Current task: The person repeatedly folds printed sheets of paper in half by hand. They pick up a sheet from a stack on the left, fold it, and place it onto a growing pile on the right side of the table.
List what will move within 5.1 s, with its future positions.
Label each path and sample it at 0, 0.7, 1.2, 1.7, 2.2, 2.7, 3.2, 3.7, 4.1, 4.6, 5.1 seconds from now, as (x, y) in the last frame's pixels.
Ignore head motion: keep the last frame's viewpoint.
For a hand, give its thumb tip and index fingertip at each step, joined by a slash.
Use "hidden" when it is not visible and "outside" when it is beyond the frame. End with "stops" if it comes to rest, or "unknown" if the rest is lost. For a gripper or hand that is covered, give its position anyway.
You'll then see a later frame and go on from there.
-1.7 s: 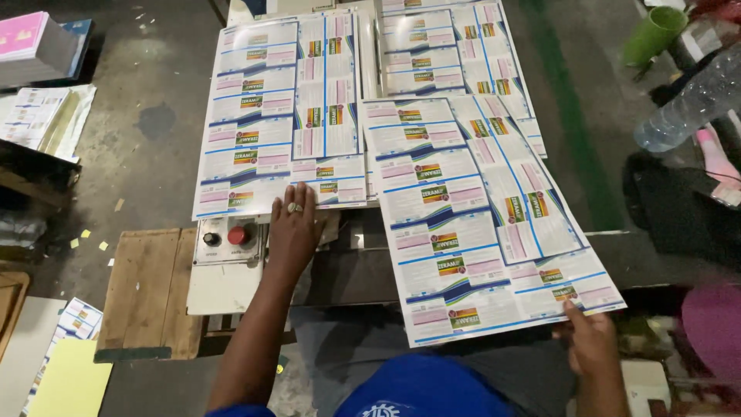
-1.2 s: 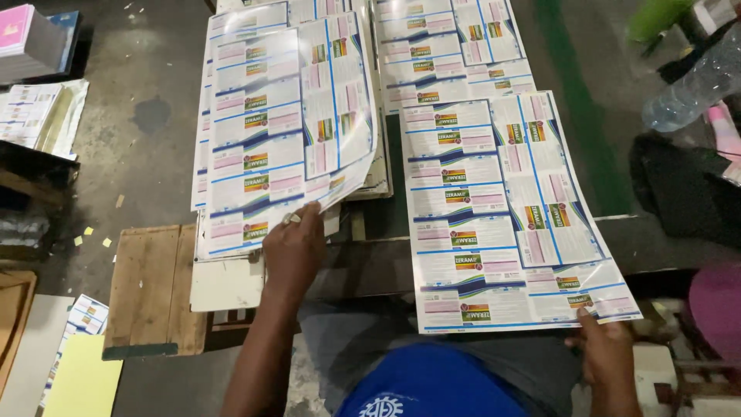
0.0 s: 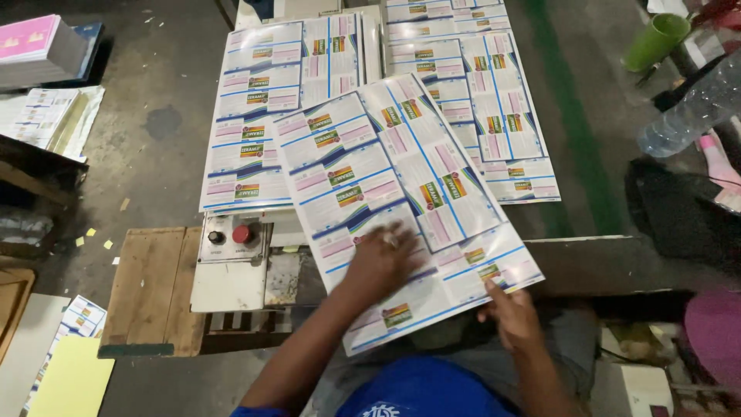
printed label sheet: (399, 206) (507, 217) (484, 192) (327, 37) (327, 37) (327, 37) (327, 37) (327, 37) (327, 37) (327, 37) hidden
printed label sheet: (278, 98) (294, 110) (307, 134) (322, 170) (415, 223) (506, 219) (472, 196) (325, 188) stops
printed label sheet: hidden hidden (275, 40) (275, 40) (275, 40) (291, 113) (299, 133) (262, 181) (325, 220) hidden hidden
printed label sheet: hidden hidden hidden hidden hidden hidden hidden (139, 158) (139, 158) (139, 158) (240, 126)
left hand: (417, 263)/(415, 241) (314, 199)/(313, 194) (337, 222)/(337, 212) (383, 253)/(382, 243) (397, 236)/(393, 219) (311, 206)/(310, 190) (326, 220)/(326, 213) (370, 257)/(367, 242) (443, 299)/(435, 275) (348, 195)/(315, 162) (297, 194)/(295, 194)
right hand: (487, 284)/(481, 279) (592, 319)/(589, 315) (559, 290)/(557, 286) (527, 279)/(529, 264) (533, 282)/(528, 279) (603, 321)/(601, 313) (568, 306)/(567, 303) (538, 281)/(542, 266) (479, 274)/(472, 270) unknown

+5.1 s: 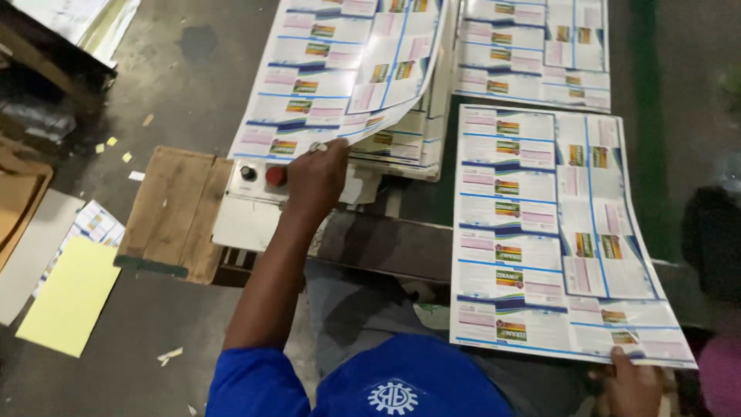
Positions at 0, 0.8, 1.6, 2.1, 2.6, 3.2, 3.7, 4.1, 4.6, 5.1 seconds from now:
printed label sheet: (342, 64) (406, 130) (538, 216) (561, 239) (591, 197) (572, 52) stops
printed label sheet: hidden outside outside (348, 65) (358, 111) (410, 190) (451, 189) (489, 189) (541, 188) outside
printed label sheet: hidden hidden hidden (245, 114) (245, 114) (245, 114) (245, 114) (245, 114) (358, 85) (336, 76)
left hand: (346, 153)/(344, 152) (395, 229)/(401, 212) (378, 174)/(356, 130) (352, 152)/(350, 146) (374, 203)/(374, 195) (468, 309)/(473, 288) (399, 159)/(386, 119) (392, 161)/(378, 120) (378, 141)/(369, 138) (366, 138)/(365, 127)

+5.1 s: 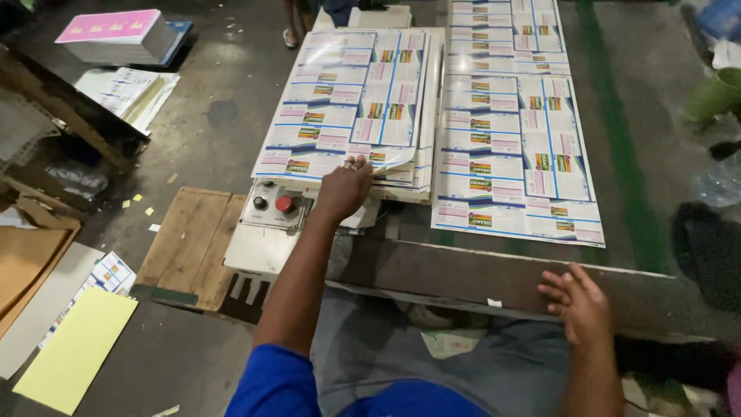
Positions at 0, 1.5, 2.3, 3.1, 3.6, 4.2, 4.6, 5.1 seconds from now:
printed label sheet: (345, 104) (526, 220) (525, 131) (536, 11) stops
printed label sheet: hidden (342, 107) (363, 97) (394, 136) (497, 171) (553, 156) (528, 117) (510, 32)
printed label sheet: hidden hidden hidden (302, 91) (302, 91) (377, 88) (377, 88) (406, 91)
left hand: (367, 177)/(366, 169) (388, 203)/(375, 163) (374, 175)/(376, 167) (432, 235)/(440, 215) (414, 194)/(392, 163) (384, 176)/(387, 168) (385, 170)/(385, 165) (438, 202)/(443, 184)
right hand: (566, 277)/(572, 264) (605, 320)/(606, 306) (583, 197)/(582, 193) (439, 238)/(431, 230) (569, 254)/(566, 234) (616, 254)/(615, 248) (579, 179)/(576, 176) (487, 225)/(481, 210)

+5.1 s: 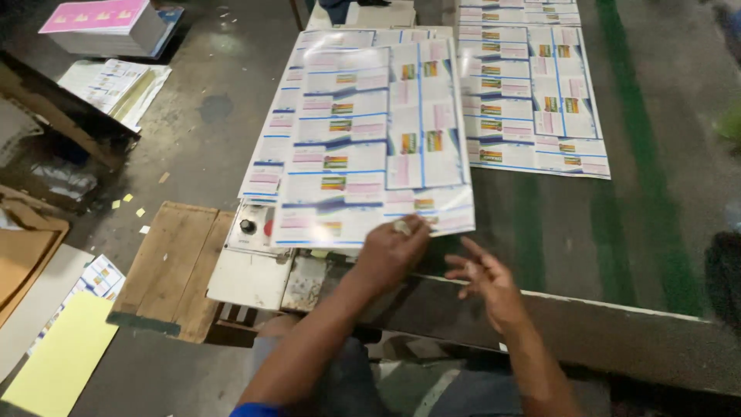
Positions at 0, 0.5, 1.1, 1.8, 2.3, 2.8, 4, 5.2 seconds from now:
printed label sheet: (376, 141) (506, 207) (538, 207) (500, 69) (500, 69) (500, 69) (500, 69) hidden
printed label sheet: (284, 104) (284, 104) (358, 130) (334, 153) (458, 183) (535, 220) (459, 18) (459, 18)
printed label sheet: hidden hidden hidden (257, 121) (257, 121) (257, 121) (360, 184) (530, 189)
printed label sheet: hidden hidden hidden hidden hidden hidden (272, 116) (337, 114)
left hand: (422, 243)/(428, 225) (386, 230)/(377, 198) (365, 206)/(368, 202) (407, 232)/(407, 222) (389, 224)/(379, 204) (368, 205)/(370, 194) (427, 267)/(424, 241) (350, 200)/(351, 197)
right hand: (478, 263)/(473, 243) (592, 321)/(587, 311) (604, 305)/(600, 295) (490, 267)/(484, 248) (552, 287)/(547, 275) (618, 340)/(615, 326) (483, 262)/(476, 248) (608, 290)/(603, 284)

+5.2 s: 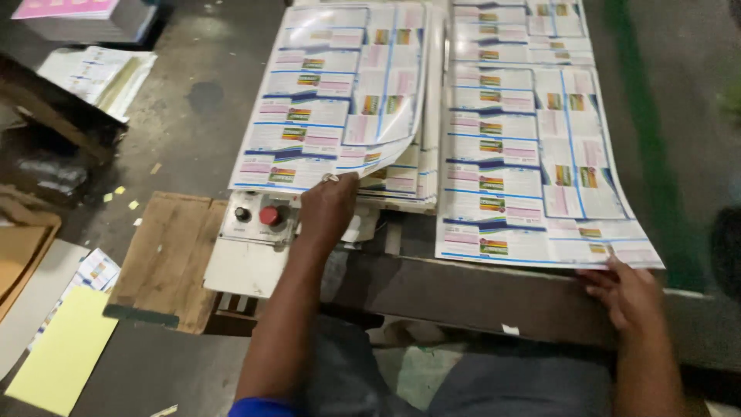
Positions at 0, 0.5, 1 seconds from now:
printed label sheet: (535, 164) (511, 121) (511, 121)
printed label sheet: (336, 95) (356, 139) (491, 167)
left hand: (353, 183)/(354, 180) (428, 241)/(429, 227) (384, 213)/(378, 186)
right hand: (614, 264)/(609, 258) (491, 252)/(480, 241) (590, 271)/(584, 254)

